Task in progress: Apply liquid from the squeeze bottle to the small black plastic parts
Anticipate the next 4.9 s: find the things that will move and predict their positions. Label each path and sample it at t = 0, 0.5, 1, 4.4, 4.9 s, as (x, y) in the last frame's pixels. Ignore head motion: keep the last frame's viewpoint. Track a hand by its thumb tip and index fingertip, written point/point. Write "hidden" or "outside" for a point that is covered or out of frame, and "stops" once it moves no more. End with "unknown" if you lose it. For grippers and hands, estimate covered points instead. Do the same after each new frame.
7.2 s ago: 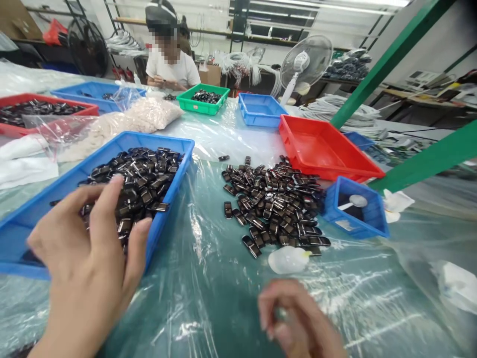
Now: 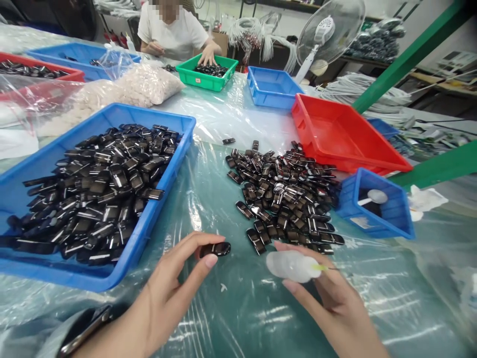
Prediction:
small black plastic part: (215, 250) (212, 246) (226, 282) hidden hidden
left hand: (214, 249)/(222, 241) (213, 248)/(222, 239) (217, 281)/(238, 272) (103, 206)/(113, 166) (153, 142)/(156, 128)
right hand: (287, 277)/(287, 248) (238, 296)/(221, 275) (247, 300)/(250, 299) unknown

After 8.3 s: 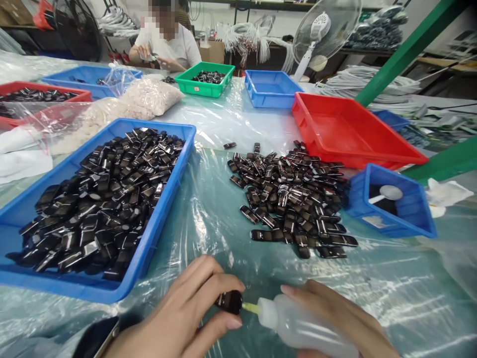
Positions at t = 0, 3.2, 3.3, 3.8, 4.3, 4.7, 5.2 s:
translucent squeeze bottle with yellow nozzle: (306, 326) hidden (318, 303) (304, 264) stops
small black plastic part: (229, 301) (227, 292) (214, 270) (211, 275) (230, 311) (238, 334) hidden
left hand: (230, 315)/(244, 300) (227, 299)/(241, 279) (215, 276)/(228, 258) (215, 280)/(227, 265) (232, 326)/(246, 302) (236, 347)/(256, 318) (148, 226)/(143, 185)

